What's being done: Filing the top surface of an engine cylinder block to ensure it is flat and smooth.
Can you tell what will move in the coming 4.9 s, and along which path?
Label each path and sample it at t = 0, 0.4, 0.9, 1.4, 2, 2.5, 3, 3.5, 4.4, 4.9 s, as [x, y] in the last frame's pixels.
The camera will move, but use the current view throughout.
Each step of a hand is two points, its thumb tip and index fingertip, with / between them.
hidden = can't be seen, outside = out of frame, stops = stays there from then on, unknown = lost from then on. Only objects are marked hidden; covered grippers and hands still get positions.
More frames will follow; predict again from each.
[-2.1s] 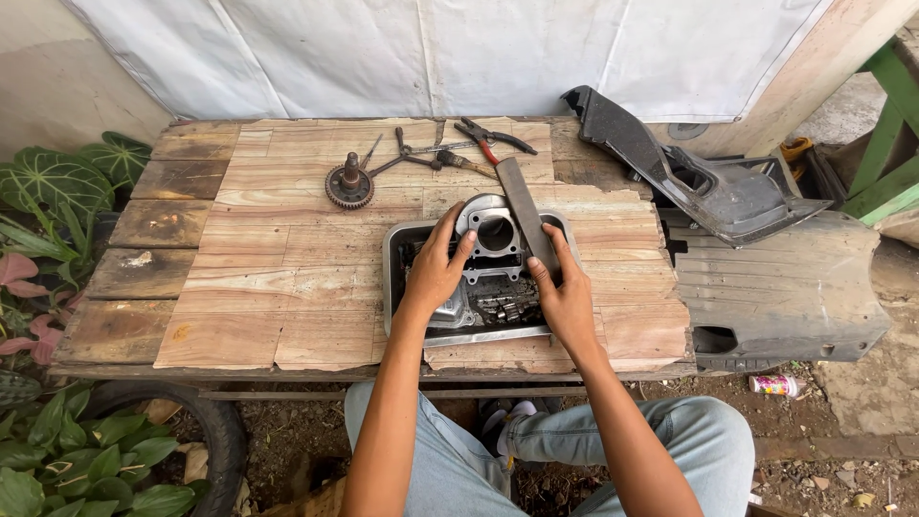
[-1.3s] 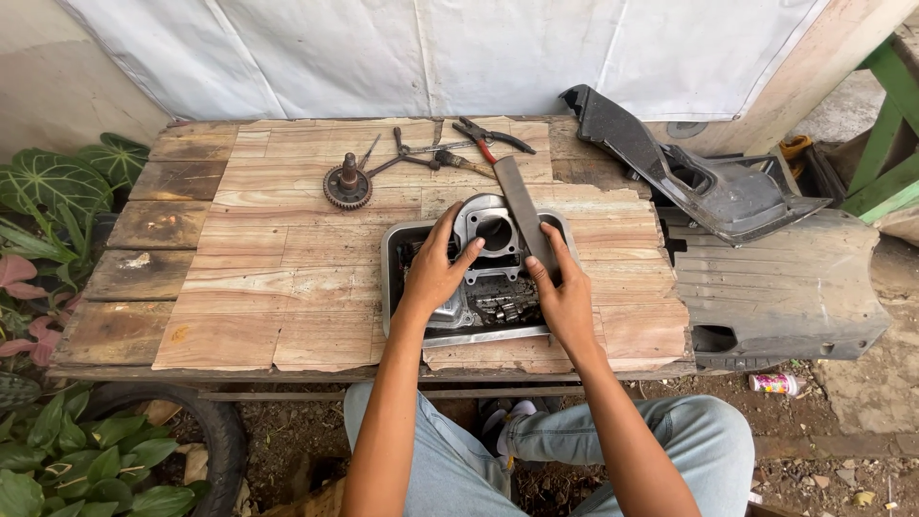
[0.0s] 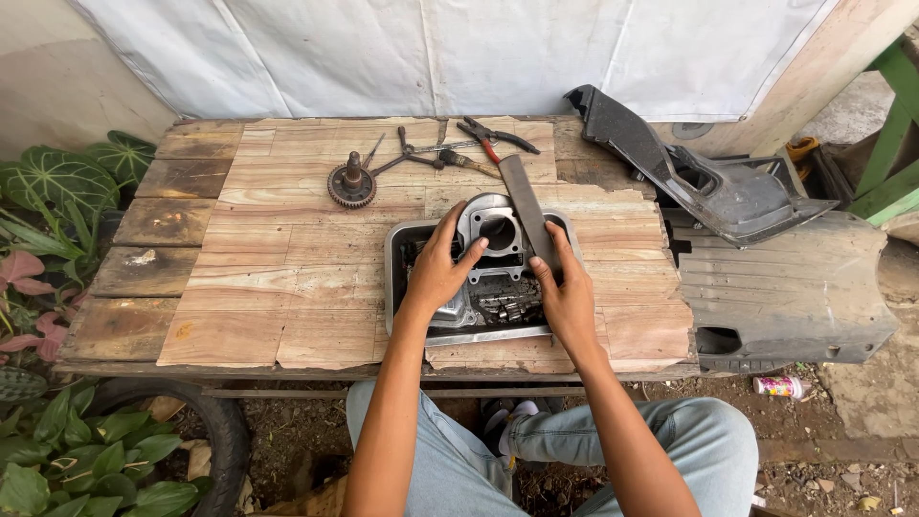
long flat gray filing stone: [530, 214] [517, 224] [521, 220] [517, 224] [529, 217] [531, 215] [532, 215] [531, 215] [506, 232] [517, 225]
right hand: [530, 260]/[545, 219] [522, 263]/[530, 226] [528, 264]/[538, 225] [524, 266]/[532, 229] [530, 260]/[541, 223] [532, 260]/[545, 222] [530, 259]/[545, 221] [533, 262]/[547, 223] [517, 273]/[522, 233] [523, 266]/[530, 229]

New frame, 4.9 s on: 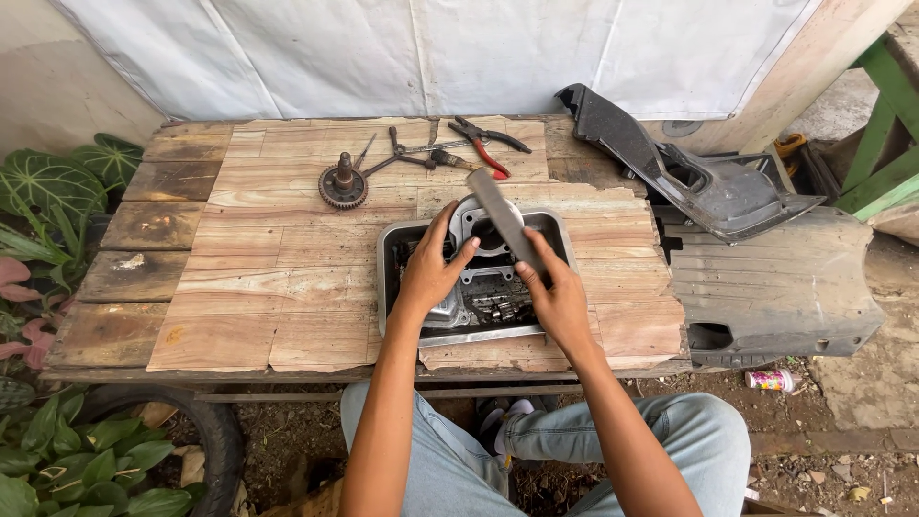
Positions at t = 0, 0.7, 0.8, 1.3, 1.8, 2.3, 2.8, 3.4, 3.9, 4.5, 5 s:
left hand: [477, 237]/[456, 202] [477, 236]/[456, 202] [478, 233]/[455, 200] [477, 236]/[457, 201] [478, 235]/[458, 201] [477, 238]/[458, 200] [474, 241]/[456, 204] [504, 276]/[453, 197] [495, 280]/[455, 200] [494, 279]/[488, 240] [494, 278]/[487, 241]

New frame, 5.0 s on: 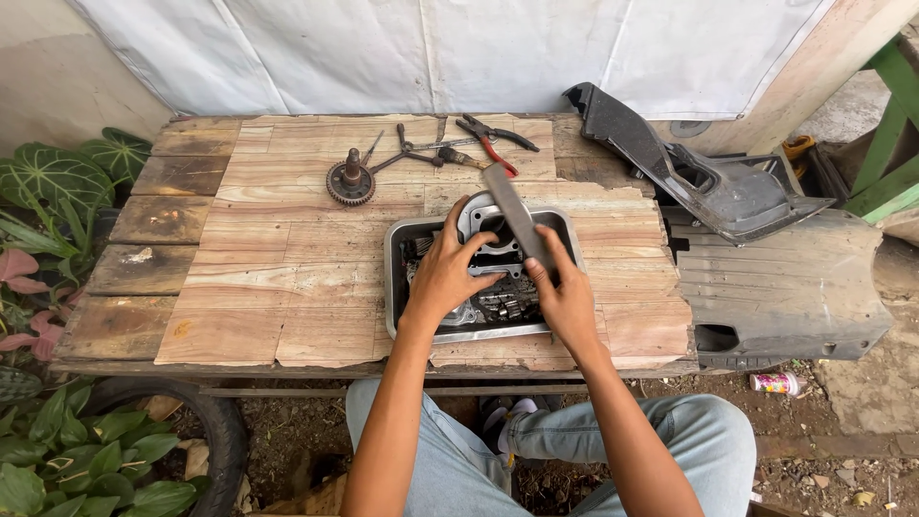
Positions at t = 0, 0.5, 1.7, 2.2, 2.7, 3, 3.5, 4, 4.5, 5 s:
left hand: [501, 276]/[495, 240] [502, 276]/[496, 238] [500, 277]/[496, 234] [502, 276]/[498, 218] [503, 276]/[496, 216] [502, 276]/[496, 212] [501, 276]/[496, 211] [501, 277]/[496, 214] [500, 277]/[496, 215] [499, 277]/[494, 231]
right hand: [523, 259]/[532, 223] [526, 259]/[535, 224] [525, 261]/[535, 224] [526, 263]/[536, 226] [525, 266]/[534, 229] [527, 259]/[539, 223] [532, 259]/[545, 222] [533, 261]/[549, 223] [537, 260]/[551, 222] [532, 263]/[544, 227]

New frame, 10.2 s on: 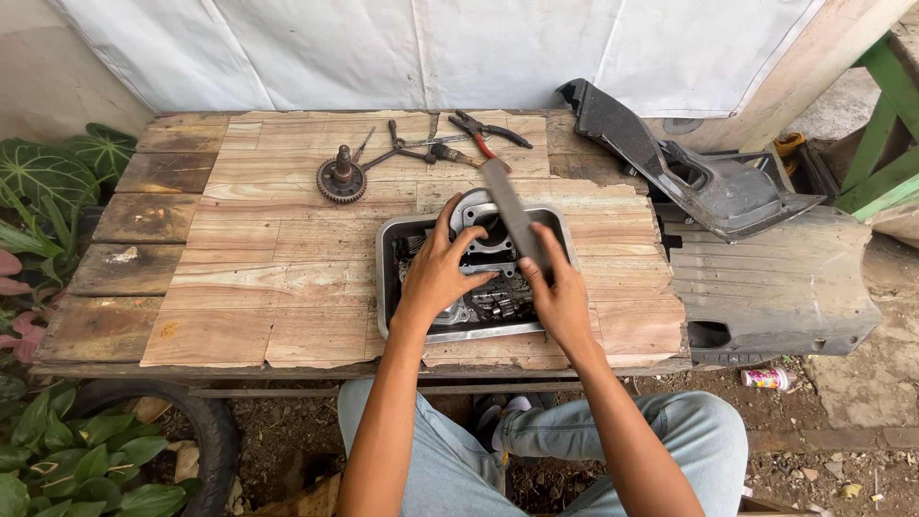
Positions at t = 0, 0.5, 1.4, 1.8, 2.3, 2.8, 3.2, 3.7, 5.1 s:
long flat gray filing stone: [517, 218] [525, 210] [522, 213] [501, 224] [498, 225] [507, 222] [513, 215] [510, 217] [519, 215]

